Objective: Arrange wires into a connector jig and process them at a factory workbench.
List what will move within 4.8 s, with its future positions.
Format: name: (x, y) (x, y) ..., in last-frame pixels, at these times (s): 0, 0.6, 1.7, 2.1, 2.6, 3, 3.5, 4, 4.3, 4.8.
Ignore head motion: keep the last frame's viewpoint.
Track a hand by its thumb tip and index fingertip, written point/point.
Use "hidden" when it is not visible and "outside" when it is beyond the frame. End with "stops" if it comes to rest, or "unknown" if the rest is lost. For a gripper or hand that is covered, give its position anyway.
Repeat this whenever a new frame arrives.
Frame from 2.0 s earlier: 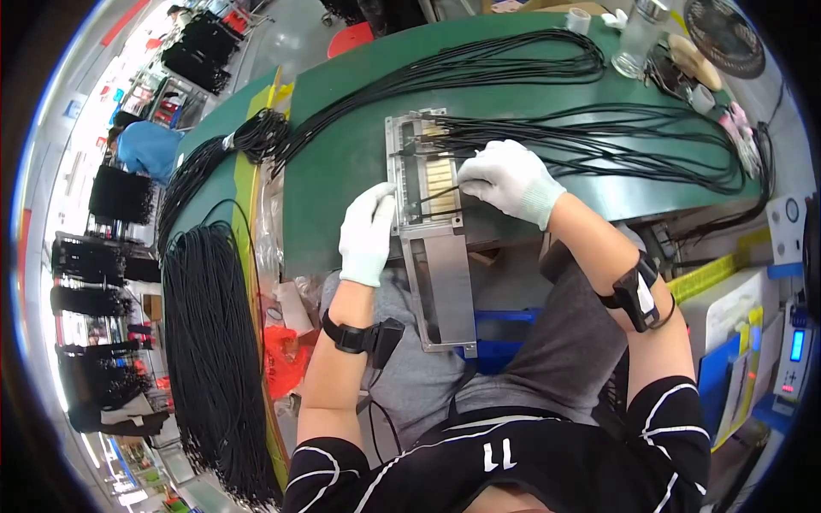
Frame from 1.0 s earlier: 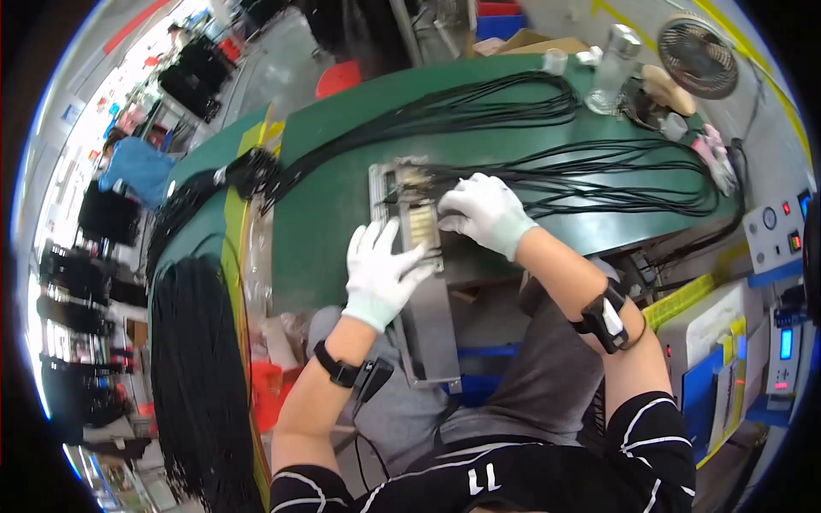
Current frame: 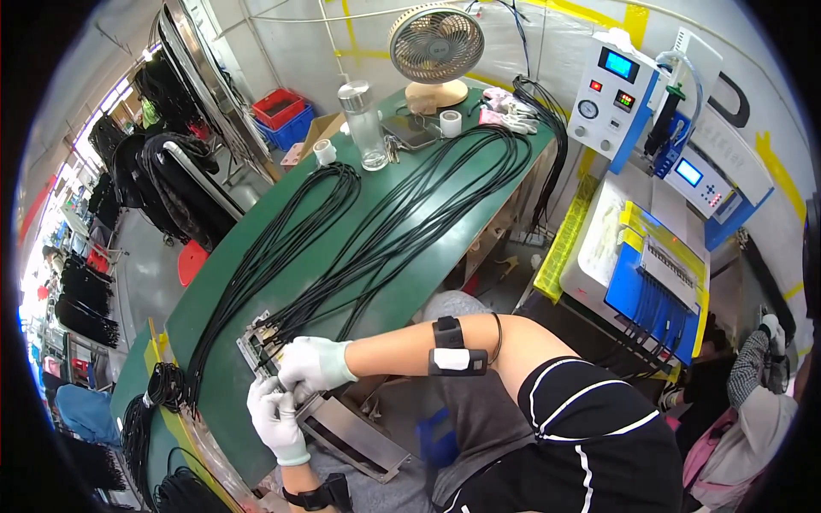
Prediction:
black cable with connector end: (277, 372) (288, 375) (315, 371) (309, 371) (309, 371) hidden hidden hidden hidden hidden
black cable with connector end: hidden hidden hidden (302, 321) (304, 348) (293, 374) (274, 372) (271, 372) (288, 370) (282, 372)
left hand: (291, 394)/(285, 399) (269, 398)/(262, 396) (319, 389)/(304, 374) (275, 384)/(273, 377) (277, 378)/(273, 378) (283, 384)/(275, 384) (275, 388)/(273, 381) (269, 390)/(271, 382) (283, 381)/(279, 371) (255, 401)/(253, 392)
right hand: (303, 395)/(297, 384) (303, 373)/(302, 365) (320, 361)/(322, 354) (310, 323)/(307, 313) (312, 342)/(307, 333) (300, 381)/(293, 371) (290, 389)/(294, 379) (289, 391)/(293, 380) (294, 379)/(299, 369) (292, 378)/(287, 373)

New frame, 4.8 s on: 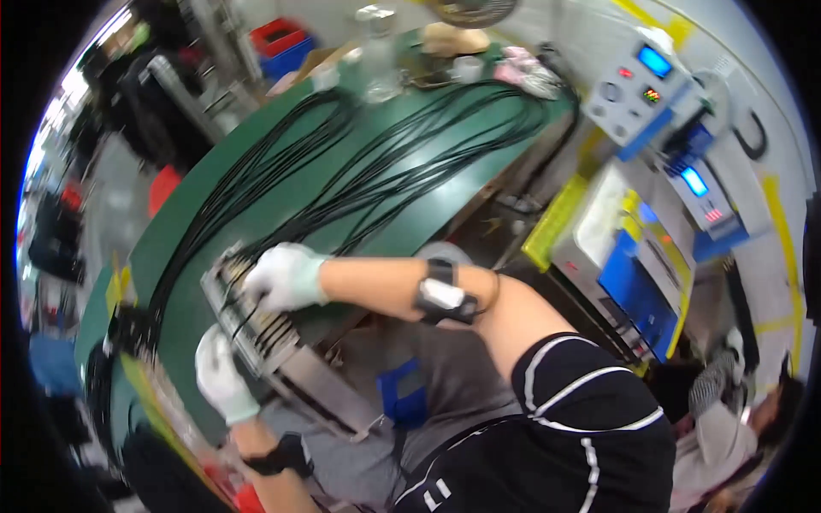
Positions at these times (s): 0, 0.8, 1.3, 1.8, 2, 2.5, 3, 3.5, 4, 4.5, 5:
black cable with connector end: (253, 308) (280, 299) hidden hidden hidden hidden hidden hidden hidden hidden hidden
black cable with connector end: hidden hidden (283, 249) (259, 297) (256, 301) (247, 292) (264, 304) (276, 279) (261, 283) stops
left hand: (220, 340)/(218, 330) (241, 326)/(242, 315) (286, 319)/(273, 301) (257, 310)/(249, 314) (255, 317)/(249, 319) (247, 320)/(252, 324) (256, 315)/(259, 316) (240, 310)/(234, 300) (233, 315)/(232, 306) (226, 317)/(228, 321) (226, 320)/(224, 323)
right hand: (262, 316)/(257, 309) (286, 290)/(288, 281) (289, 249)/(290, 239) (273, 314)/(271, 300) (268, 311)/(271, 302) (268, 312)/(272, 304) (277, 313)/(269, 307) (286, 277)/(282, 268) (274, 298)/(274, 287) (275, 293)/(269, 285) (274, 297)/(267, 289)

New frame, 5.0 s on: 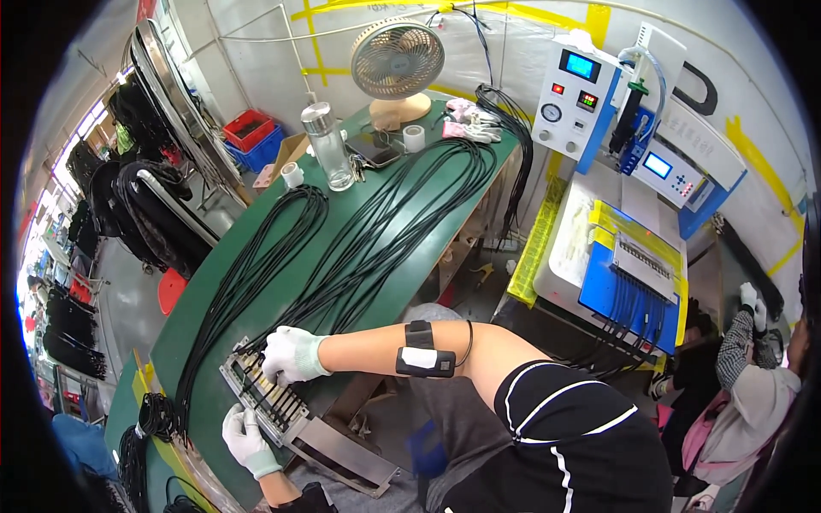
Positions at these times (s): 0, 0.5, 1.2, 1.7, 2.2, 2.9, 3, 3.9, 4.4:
black cable with connector end: (267, 373) (272, 369) (282, 381) (285, 378) (289, 378) hidden hidden hidden hidden
left hand: (246, 410)/(245, 413) (249, 408)/(248, 407) (256, 414)/(257, 408) (259, 413)/(258, 404) (303, 398)/(284, 385) (259, 391)/(254, 392) (264, 394)/(259, 397) (249, 404)/(250, 401) (256, 401)/(252, 393)
right hand: (283, 385)/(277, 380) (284, 377)/(279, 372) (290, 371)/(286, 368) (294, 365)/(289, 363) (291, 366)/(286, 360) (281, 365)/(277, 359) (279, 388)/(271, 381) (285, 365)/(285, 360) (286, 372)/(282, 368)

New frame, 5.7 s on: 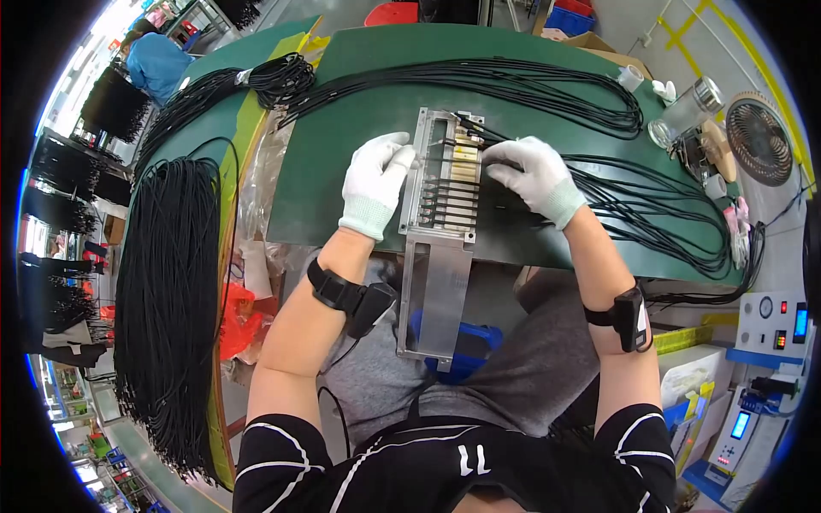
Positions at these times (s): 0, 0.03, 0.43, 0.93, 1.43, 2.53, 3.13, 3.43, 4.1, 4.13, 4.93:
black cable with connector end: (475, 162) (472, 167) (477, 173) (476, 175) (493, 179) hidden hidden hidden hidden hidden hidden
black cable with connector end: hidden hidden hidden hidden (499, 134) (470, 160) (471, 164) hidden hidden hidden hidden
black cable with connector end: hidden hidden hidden hidden hidden hidden hidden (487, 151) (432, 142) stops
left hand: (415, 157)/(414, 157) (411, 154)/(411, 156) (406, 158)/(404, 155) (454, 193)/(454, 174) (439, 168)/(435, 157) (412, 150)/(406, 144) (436, 166)/(435, 152) (451, 192)/(450, 167) (415, 154)/(418, 150) (418, 155)/(420, 152) (416, 161)/(417, 161)
right hand: (482, 180)/(487, 172) (485, 180)/(490, 173) (493, 175)/(498, 171) (489, 168)/(494, 158) (505, 140)/(510, 136) (483, 165)/(487, 161) (482, 167)/(483, 162) (494, 150)/(496, 147) (440, 167)/(446, 156) (435, 171)/(441, 159) (435, 170)/(440, 159)

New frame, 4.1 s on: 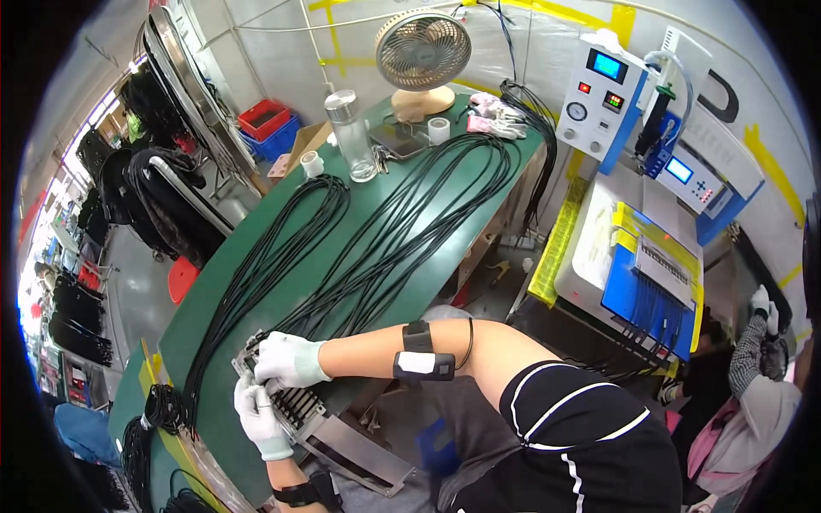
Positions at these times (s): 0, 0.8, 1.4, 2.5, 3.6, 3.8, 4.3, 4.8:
black cable with connector end: (255, 372) (258, 370) (262, 352) (263, 350) (285, 355) (285, 354) (293, 348) hidden
black cable with connector end: hidden hidden hidden hidden hidden hidden (291, 325) (282, 356)
left hand: (259, 387)/(259, 384) (263, 391)/(264, 389) (254, 391)/(257, 389) (245, 393)/(238, 386) (252, 390)/(251, 382) (256, 387)/(253, 378) (296, 379)/(282, 366) (279, 377)/(273, 377)
right hand: (272, 389)/(268, 378) (273, 387)/(269, 377) (280, 368)/(273, 359) (271, 363)/(266, 356) (289, 344)/(292, 339) (290, 344)/(292, 339) (294, 327)/(295, 317) (293, 348)/(287, 340)

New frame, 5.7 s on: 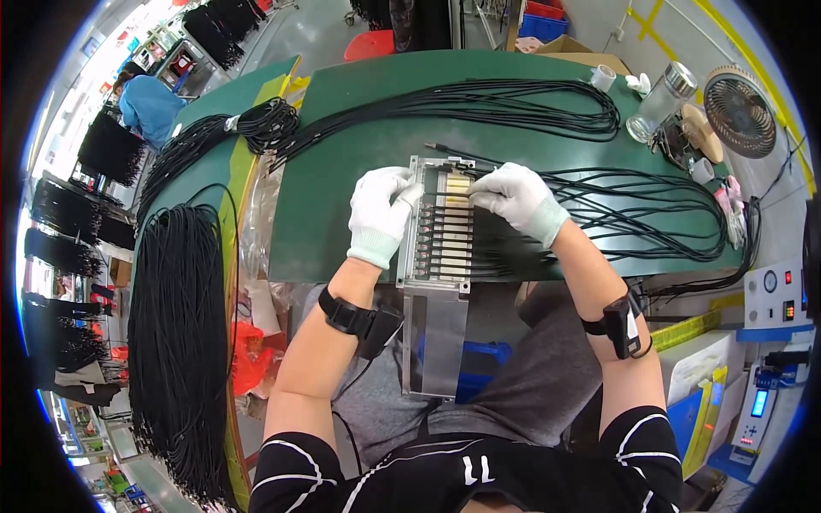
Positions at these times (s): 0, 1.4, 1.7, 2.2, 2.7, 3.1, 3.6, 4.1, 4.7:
black cable with connector end: hidden hidden hidden hidden hidden hidden hidden (463, 170) (480, 166)
left hand: (411, 187)/(406, 180) (437, 197)/(430, 190) (433, 194)/(428, 192) (426, 192)/(433, 205) (426, 190)/(431, 181) (422, 189)/(430, 181) (401, 178)/(399, 175) (411, 186)/(414, 180) (435, 190)/(426, 179)
right hand: (479, 197)/(483, 190) (451, 201)/(456, 189) (452, 202)/(454, 187) (441, 203)/(444, 192) (437, 202)/(437, 190) (431, 202)/(437, 192) (475, 193)/(477, 190) (475, 194)/(478, 187) (487, 168)/(494, 162)

